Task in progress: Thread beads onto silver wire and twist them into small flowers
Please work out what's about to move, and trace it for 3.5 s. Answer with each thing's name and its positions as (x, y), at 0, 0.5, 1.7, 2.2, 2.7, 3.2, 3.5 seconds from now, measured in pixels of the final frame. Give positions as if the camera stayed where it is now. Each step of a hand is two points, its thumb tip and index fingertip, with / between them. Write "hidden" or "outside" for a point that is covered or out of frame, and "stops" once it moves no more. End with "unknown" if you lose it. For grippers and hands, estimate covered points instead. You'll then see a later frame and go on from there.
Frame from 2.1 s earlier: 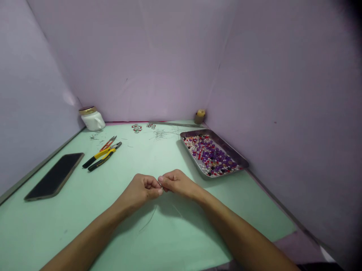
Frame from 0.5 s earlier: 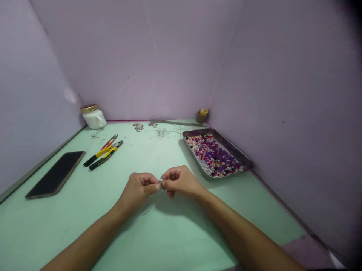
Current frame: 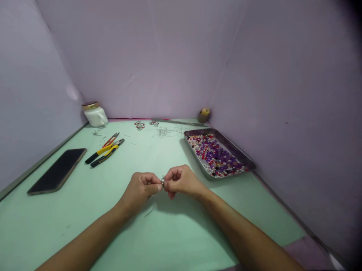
silver wire with bead cluster: (163, 182) (161, 175) stops
left hand: (163, 186)/(159, 190) (162, 179)/(161, 182) (161, 180)/(160, 180) (163, 178)/(160, 180) stops
right hand: (164, 187)/(166, 184) (164, 177)/(162, 175) (162, 178)/(164, 179) (164, 176)/(164, 178) stops

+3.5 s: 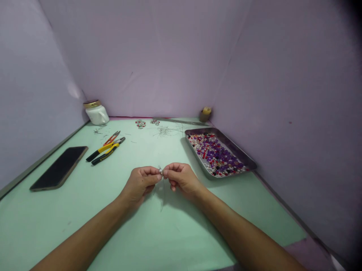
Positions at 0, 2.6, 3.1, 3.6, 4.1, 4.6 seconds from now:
right hand: (164, 172)/(164, 174) (219, 153)/(211, 151) (215, 156)/(209, 154) (215, 152)/(211, 150) (207, 159)/(203, 158) (212, 150)/(202, 145)

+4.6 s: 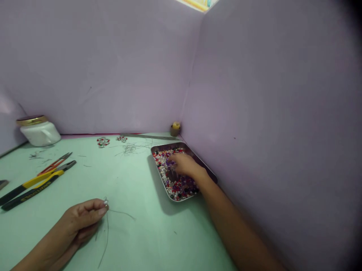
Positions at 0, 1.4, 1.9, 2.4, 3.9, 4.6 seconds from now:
silver wire with bead cluster: (106, 205) (107, 205) (107, 204) (104, 205) (52, 192) (41, 198)
left hand: (108, 208)/(107, 212) (107, 210)/(107, 210) (108, 210)/(107, 209) (109, 208)/(107, 210) (53, 192)/(56, 201) (45, 196)/(46, 205)
right hand: (177, 168)/(168, 163) (187, 178)/(181, 174) (182, 172)/(177, 170) (175, 172)/(169, 171) (88, 232)/(96, 222) (94, 224)/(98, 219)

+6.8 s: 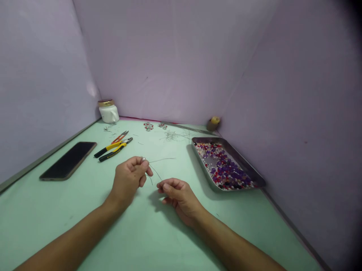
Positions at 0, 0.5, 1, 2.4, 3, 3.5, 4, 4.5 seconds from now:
silver wire with bead cluster: (144, 160) (157, 182) (155, 216) (164, 183) (166, 177) (162, 183) stops
left hand: (150, 163)/(148, 171) (158, 179)/(152, 184) (157, 211)/(155, 212) (162, 178)/(159, 187) (152, 168)/(151, 160) (162, 176)/(161, 180) (162, 177)/(162, 181) (163, 177)/(164, 178)
right hand: (164, 185)/(161, 185) (163, 189)/(164, 187) (161, 211)/(162, 204) (164, 183)/(164, 182) (165, 180)/(165, 178) (167, 183)/(160, 181) (166, 187)/(161, 182) (168, 183)/(164, 181)

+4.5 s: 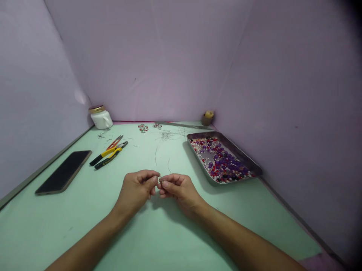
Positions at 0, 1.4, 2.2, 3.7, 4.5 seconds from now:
silver wire with bead cluster: (159, 183) (162, 182) (157, 196) (156, 197) (160, 182)
left hand: (159, 179)/(160, 179) (153, 181)/(156, 185) (152, 182)/(167, 172) (156, 184)/(160, 181) (151, 173)/(151, 169)
right hand: (163, 184)/(160, 181) (161, 184)/(161, 186) (159, 199)/(159, 202) (158, 197)/(159, 198) (161, 184)/(161, 186)

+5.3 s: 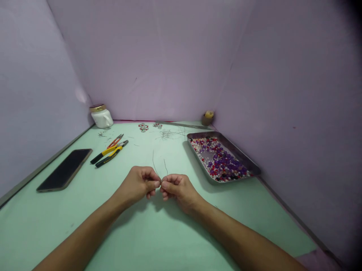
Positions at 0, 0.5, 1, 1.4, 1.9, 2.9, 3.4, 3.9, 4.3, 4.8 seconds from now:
silver wire with bead cluster: (161, 183) (160, 201) (159, 198) (157, 197) (165, 180) (159, 184) (160, 180) (162, 179) (162, 178) (170, 170)
left hand: (161, 184)/(159, 185) (160, 195)/(160, 200) (159, 185)/(165, 177) (162, 180)/(160, 185) (163, 182)/(157, 188) (161, 182)/(159, 185) (159, 176)/(156, 182) (159, 176)/(155, 182) (160, 175)/(155, 181) (153, 167)/(153, 163)
right hand: (162, 184)/(162, 186) (163, 209)/(162, 212) (160, 201)/(159, 202) (158, 200)/(155, 200) (165, 181)/(167, 180) (159, 186)/(162, 185) (162, 178)/(161, 183) (166, 177)/(163, 182) (168, 175)/(164, 179) (174, 167)/(172, 167)

